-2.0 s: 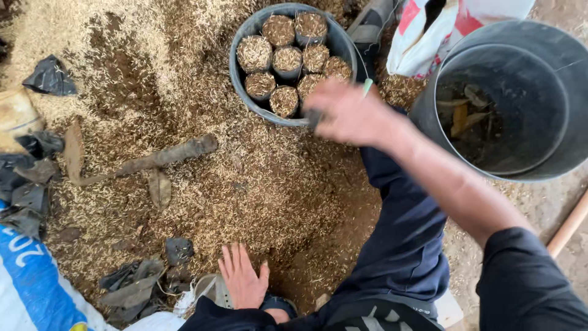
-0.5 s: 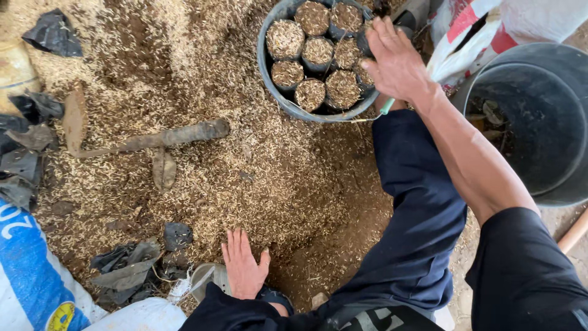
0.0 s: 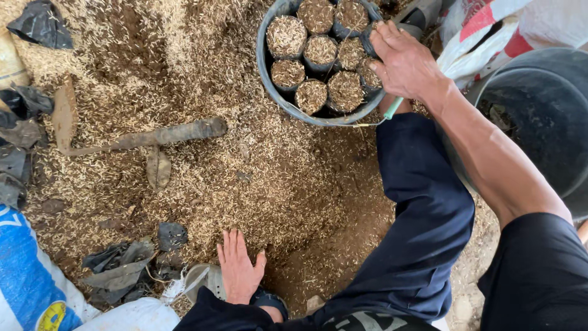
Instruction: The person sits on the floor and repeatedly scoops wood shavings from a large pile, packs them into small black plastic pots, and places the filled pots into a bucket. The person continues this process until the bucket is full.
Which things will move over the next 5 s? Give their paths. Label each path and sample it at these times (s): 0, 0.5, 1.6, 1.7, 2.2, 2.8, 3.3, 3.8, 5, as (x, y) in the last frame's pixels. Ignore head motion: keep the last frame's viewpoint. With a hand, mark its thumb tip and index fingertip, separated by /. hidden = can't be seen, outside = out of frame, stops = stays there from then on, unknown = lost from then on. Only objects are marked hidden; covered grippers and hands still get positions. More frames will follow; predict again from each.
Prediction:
small black plastic pot: (372, 43) (370, 41) (373, 48) (370, 47) (372, 36) (373, 39) (370, 41) (338, 19) hidden
left hand: (260, 253)/(237, 231) (233, 215)/(233, 203) (329, 45)/(334, 38) (334, 40)/(336, 37) (354, 59)/(349, 52) (359, 60)/(359, 44) (357, 71)/(344, 68) (224, 87)/(202, 6) outside
right hand: (374, 67)/(376, 32) (380, 59)/(377, 32) (364, 40)/(364, 30) (365, 35)/(366, 22) (384, 57)/(378, 28) (376, 73)/(374, 44) (371, 79)/(368, 53) (339, 42)/(343, 0) outside

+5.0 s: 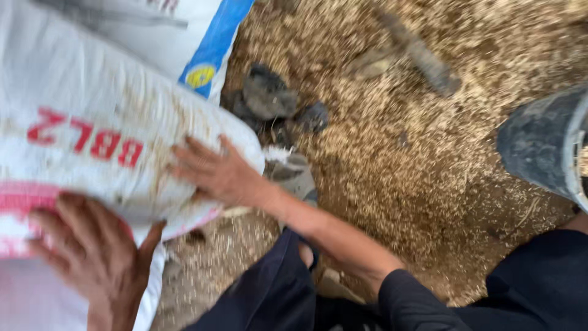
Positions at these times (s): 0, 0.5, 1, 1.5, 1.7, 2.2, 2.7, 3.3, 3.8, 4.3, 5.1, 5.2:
small hand hoe: (404, 39) (404, 39) (404, 39) hidden hidden hidden hidden hidden (452, 87) (508, 97) (489, 121) (519, 92)
small black plastic pot: (312, 118) (312, 118) (321, 124) (379, 182) (386, 189) (379, 194) (376, 205) (364, 197) (344, 191) stops
left hand: (159, 222)/(91, 204) (281, 113)/(286, 96) (315, 113)/(327, 101) (369, 176)/(372, 163) (374, 190)/(377, 180) (369, 194)/(367, 193) (369, 205)/(365, 194) (361, 184)/(370, 175) (335, 189)/(345, 177) stops
right hand: (197, 202)/(166, 167) (397, 196)/(397, 178) (387, 205)/(395, 188) (376, 195)/(381, 186) (390, 200)/(384, 191) (380, 205)/(376, 196) (383, 205)/(382, 197) (381, 190)/(381, 190) (408, 70)/(410, 59) (514, 87)/(555, 65) (472, 152)/(517, 135) (495, 113)/(535, 97)

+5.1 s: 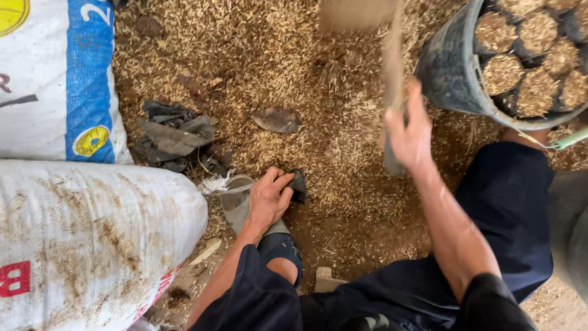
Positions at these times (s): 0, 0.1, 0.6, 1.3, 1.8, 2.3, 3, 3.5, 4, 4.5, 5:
small hand hoe: (393, 74) (413, 33) (393, 111) (335, 92) (405, 88) stops
small black plastic pot: (297, 186) (296, 186) (297, 188) (292, 187) (259, 165) (294, 144) (308, 131) (307, 131) (304, 135) (311, 128) (318, 123)
left hand: (287, 187)/(291, 175) (288, 188)/(290, 176) (289, 185)/(292, 175) (288, 180)/(283, 171) (244, 153)/(249, 144) (284, 132)/(282, 133) (297, 137)/(302, 124) (294, 135)/(294, 126) (287, 137)/(285, 131) (310, 129)/(297, 119) (310, 122)/(297, 110)
right hand: (394, 106)/(423, 76) (401, 59)/(429, 31) (391, 137)/(396, 123) (341, 102)/(346, 91) (408, 103)/(418, 88) (327, 153)/(315, 137) (336, 127)/(326, 124) (318, 134)/(310, 126) (314, 142)/(310, 129) (341, 141)/(341, 119) (375, 133)/(372, 131)

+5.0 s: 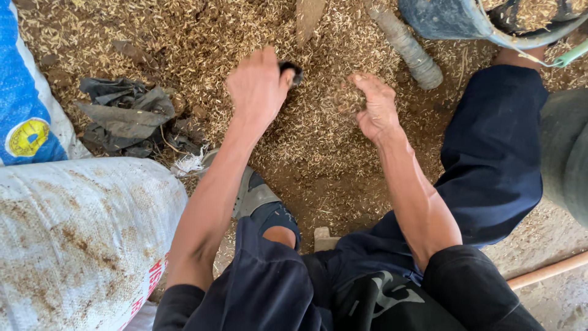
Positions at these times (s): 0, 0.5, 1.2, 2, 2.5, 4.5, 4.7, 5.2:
grey bucket with green handle grip: (492, 21) (492, 21) (492, 21) outside outside outside outside outside
small black plastic pot: (290, 74) (295, 95) (277, 90) (277, 64) stops
left hand: (282, 76)/(265, 63) (274, 79)/(286, 75) (255, 83)/(264, 65) (424, 276)/(466, 214) (505, 70)/outside unknown
right hand: (354, 77)/(351, 74) (327, 70)/(315, 68) (394, 50)/(409, 22) outside outside outside outside outside

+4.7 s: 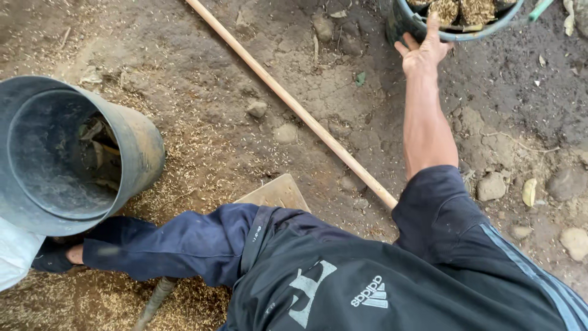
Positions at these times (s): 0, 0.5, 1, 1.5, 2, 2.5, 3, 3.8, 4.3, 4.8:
grey bucket with green handle grip: (452, 18) outside (408, 41) (408, 41) (408, 41) (408, 41) (408, 41) (408, 41) hidden hidden
large dark bucket with dry leaves: (75, 154) (75, 154) (75, 154) (115, 154) (142, 162) (125, 173) (118, 169) (83, 192) (93, 171) outside
right hand: (438, 7)/(459, 27) outside (296, 67)/(298, 60) (159, 126)/(132, 105) (160, 109)/(128, 96) (116, 116)/(73, 108) (114, 152)/(93, 129) (122, 201)/(110, 194) (170, 127)/(169, 130) (41, 270)/(19, 257)

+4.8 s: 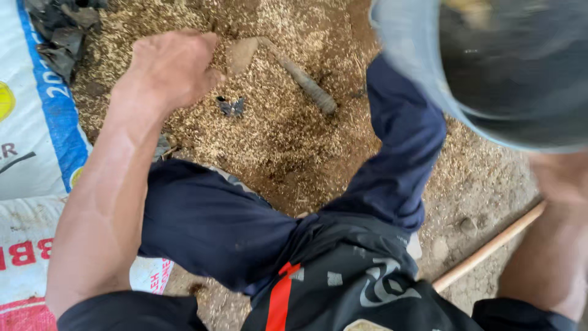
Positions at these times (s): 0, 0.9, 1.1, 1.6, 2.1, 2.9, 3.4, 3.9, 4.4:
large dark bucket with dry leaves: (492, 64) (276, 36) stops
small black plastic pot: (231, 107) (231, 107) (241, 111) (243, 110) (253, 111) (253, 114) (255, 118) (253, 111) (250, 120)
left hand: (221, 77)/(206, 56) (224, 106)/(221, 107) (235, 120)/(241, 114) (244, 129)/(236, 113) (250, 111)/(251, 102) (250, 124)/(248, 129) (251, 128)/(254, 125) (253, 115)/(247, 117) (252, 129)/(247, 129)
right hand: (572, 127)/(559, 86) (322, 98)/(316, 99) (260, 118)/(261, 120) (264, 122)/(263, 123) (277, 121)/(270, 103) (301, 112)/(299, 114) (271, 122)/(261, 107) (267, 118)/(263, 117) (269, 127)/(267, 121)

